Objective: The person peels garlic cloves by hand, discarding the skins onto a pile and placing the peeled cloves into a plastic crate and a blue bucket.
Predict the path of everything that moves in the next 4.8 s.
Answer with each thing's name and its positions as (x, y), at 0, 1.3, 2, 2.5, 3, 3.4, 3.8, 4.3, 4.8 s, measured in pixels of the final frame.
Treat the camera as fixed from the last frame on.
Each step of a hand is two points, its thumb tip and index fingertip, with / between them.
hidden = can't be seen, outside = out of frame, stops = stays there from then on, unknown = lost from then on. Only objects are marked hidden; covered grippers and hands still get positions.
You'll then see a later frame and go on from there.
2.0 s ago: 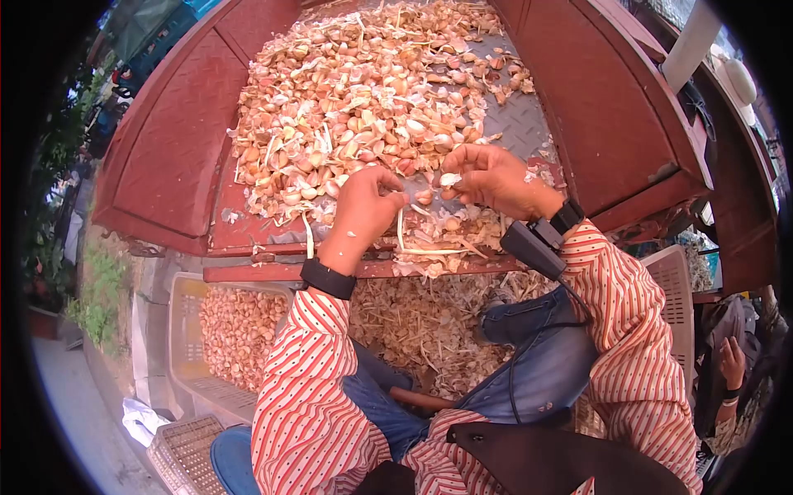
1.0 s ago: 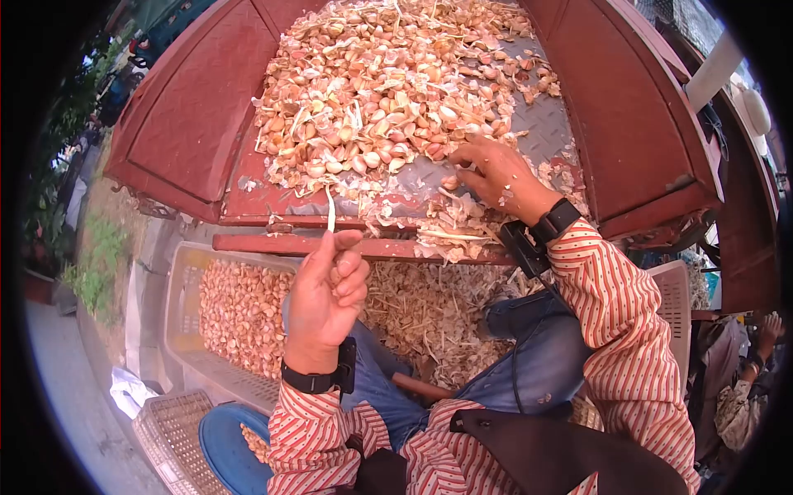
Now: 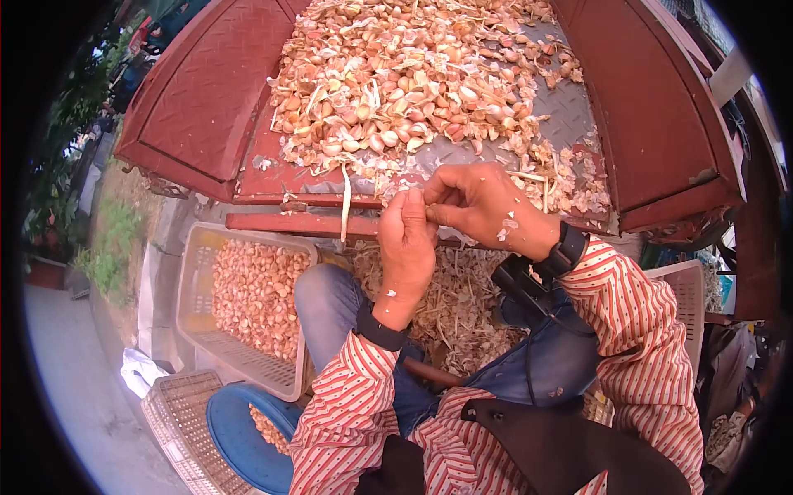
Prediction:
pinkish garlic clove: (423, 198) (288, 254) hidden hidden hidden hidden hidden hidden hidden
garlic clove: hidden hidden (450, 183) (439, 195) (423, 222) hidden hidden hidden hidden
garlic clove: hidden hidden hidden hidden hidden hidden hidden (462, 156) (451, 177)
left hand: (413, 191)/(435, 201) (270, 234)/(294, 225) (461, 181)/(461, 179) (431, 192)/(440, 194) (413, 218)/(419, 218) (290, 216)/(291, 204) (458, 171)/(453, 159) (462, 171)/(461, 149) (449, 180)/(450, 162)
right hand: (434, 210)/(438, 205) (442, 163)/(441, 155) (461, 197)/(455, 179) (454, 215)/(463, 203) (463, 187)/(471, 190) (455, 143)/(454, 138) (481, 167)/(483, 151) (466, 159)/(473, 156) (462, 174)/(469, 176)

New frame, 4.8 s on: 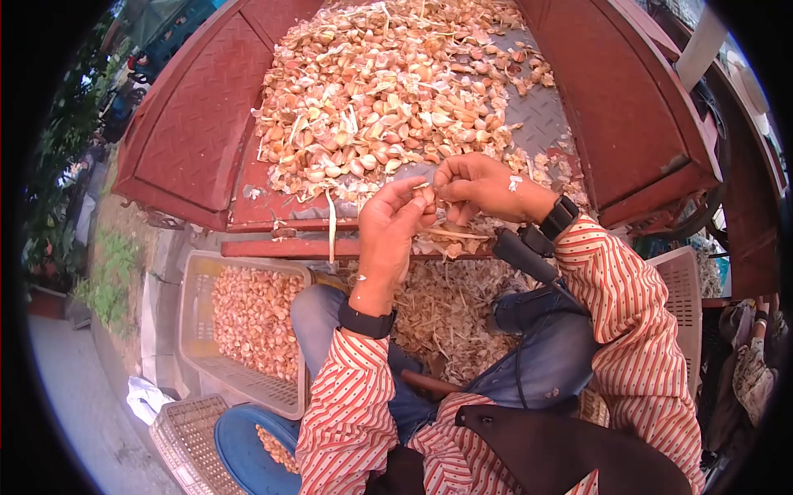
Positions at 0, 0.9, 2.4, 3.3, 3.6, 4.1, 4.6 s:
garlic clove: (425, 194) (436, 217) hidden (381, 259) hidden hidden hidden
left hand: (423, 197)/(423, 181) (433, 224)/(432, 206) outside (358, 237)/(386, 239) (235, 269)/(248, 262) (396, 175)/(401, 159) (413, 172)/(413, 158)
right hand: (435, 191)/(442, 192) (448, 201)/(447, 195) (406, 194)/(406, 179) (387, 252)/(384, 241) (398, 166)/(383, 151) (441, 170)/(434, 158) (425, 175)/(421, 165)

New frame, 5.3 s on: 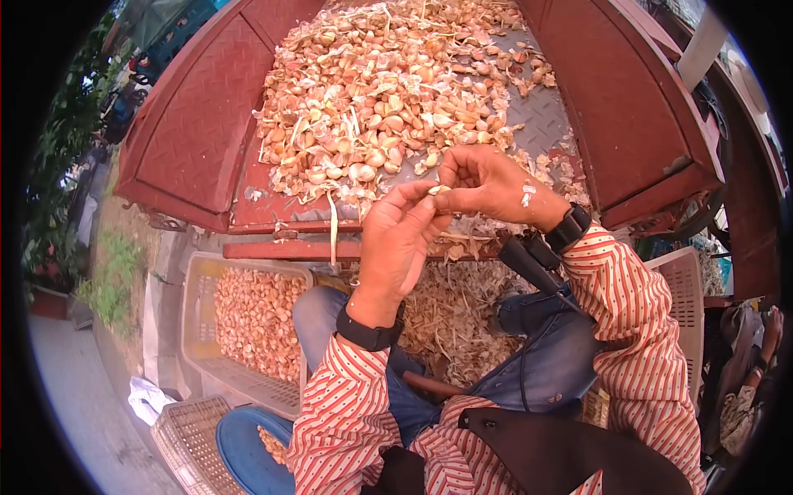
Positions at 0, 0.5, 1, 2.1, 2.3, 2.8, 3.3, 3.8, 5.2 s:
garlic clove: (437, 192) (434, 216) (416, 221) hidden hidden hidden hidden hidden hidden
garlic clove: hidden hidden hidden hidden hidden (401, 213) (360, 239) hidden hidden
left hand: (429, 201)/(432, 184) (419, 221)/(430, 208) (406, 226)/(414, 221) (409, 200)/(407, 191) (399, 196)/(393, 185) (389, 211)/(395, 203) (342, 248)/(348, 233) (316, 222)/(320, 210) outside
right hand: (438, 204)/(450, 194) (455, 197)/(459, 189) (426, 229)/(422, 215) (445, 159)/(440, 151) (436, 164)/(435, 157) (404, 231)/(401, 213) (424, 200)/(440, 199) (410, 176)/(408, 158) (412, 166)/(408, 152)

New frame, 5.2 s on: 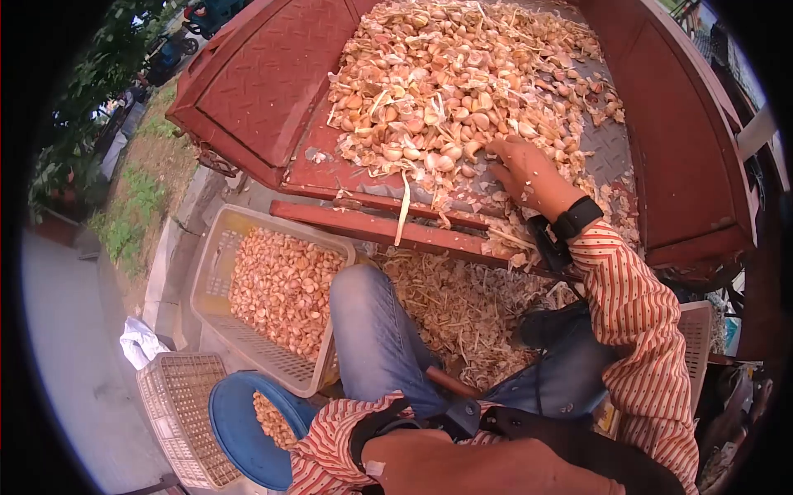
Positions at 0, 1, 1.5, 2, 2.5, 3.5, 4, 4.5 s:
purplish garlic clove: hidden (545, 300) (472, 230) (497, 248) (495, 246) hidden hidden hidden
garlic clove: hidden hidden hidden hidden hidden (543, 194) (512, 228) (478, 234)
right hand: (496, 167)/(493, 152) (509, 166)/(505, 168) (493, 243)/(489, 221) (497, 261)/(513, 241) (514, 249)/(515, 241) (553, 197)/(555, 189) (520, 235)/(517, 216) (512, 250)/(523, 239)

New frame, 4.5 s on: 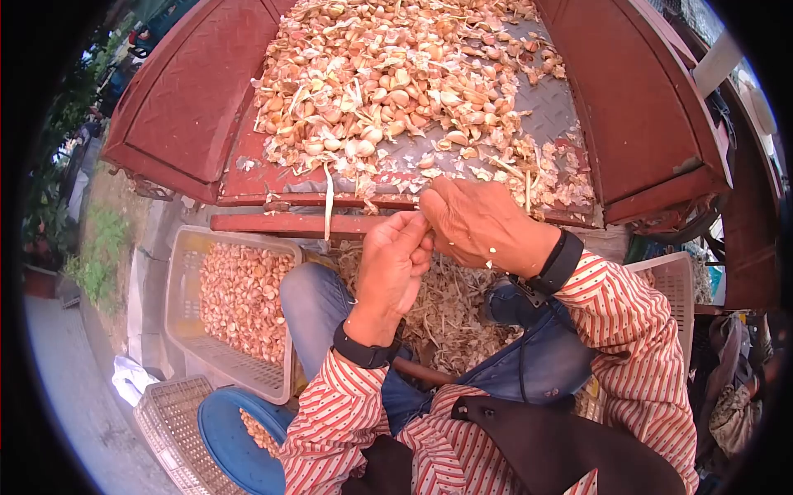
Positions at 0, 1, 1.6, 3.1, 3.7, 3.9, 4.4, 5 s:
garlic clove: (391, 216) (292, 251) hidden (406, 224) (417, 231) (398, 251) hidden hidden
left hand: (421, 219)/(430, 223) (276, 248)/(295, 237) outside (385, 217)/(412, 209) (405, 227)/(418, 222) (380, 233)/(406, 229) (216, 255)/(222, 244) (401, 205)/(421, 199)
right hand: (435, 227)/(445, 213) (450, 157)/(450, 144) (468, 147)/(466, 142) (440, 182)/(434, 181) (437, 222)/(435, 212) (405, 247)/(403, 227) (404, 138)/(398, 132) (403, 192)/(429, 196)

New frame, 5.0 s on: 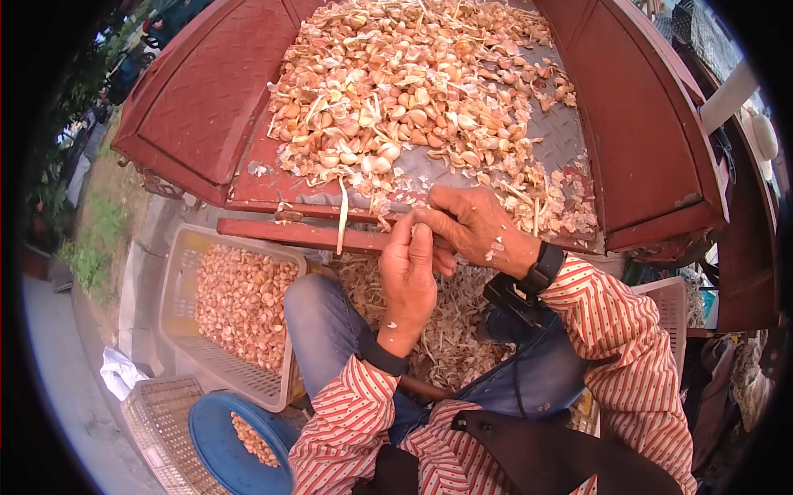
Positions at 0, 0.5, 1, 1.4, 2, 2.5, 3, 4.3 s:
garlic clove: (419, 220) (397, 237) hidden hidden hidden hidden hidden hidden
pale garlic clove: hidden hidden hidden (444, 223) (99, 354) hidden hidden hidden
left hand: (422, 226)/(440, 221) (376, 236)/(400, 217) (289, 249)/(292, 232) (447, 221)/(444, 209) (88, 339)/(106, 321) outside unknown
right hand: (424, 214)/(447, 219) (464, 174)/(481, 196) (473, 170)/(467, 159) (457, 229)/(455, 215) (487, 168)/(481, 154) (474, 196)/(463, 181) (476, 180)/(480, 176) (489, 175)/(485, 168)

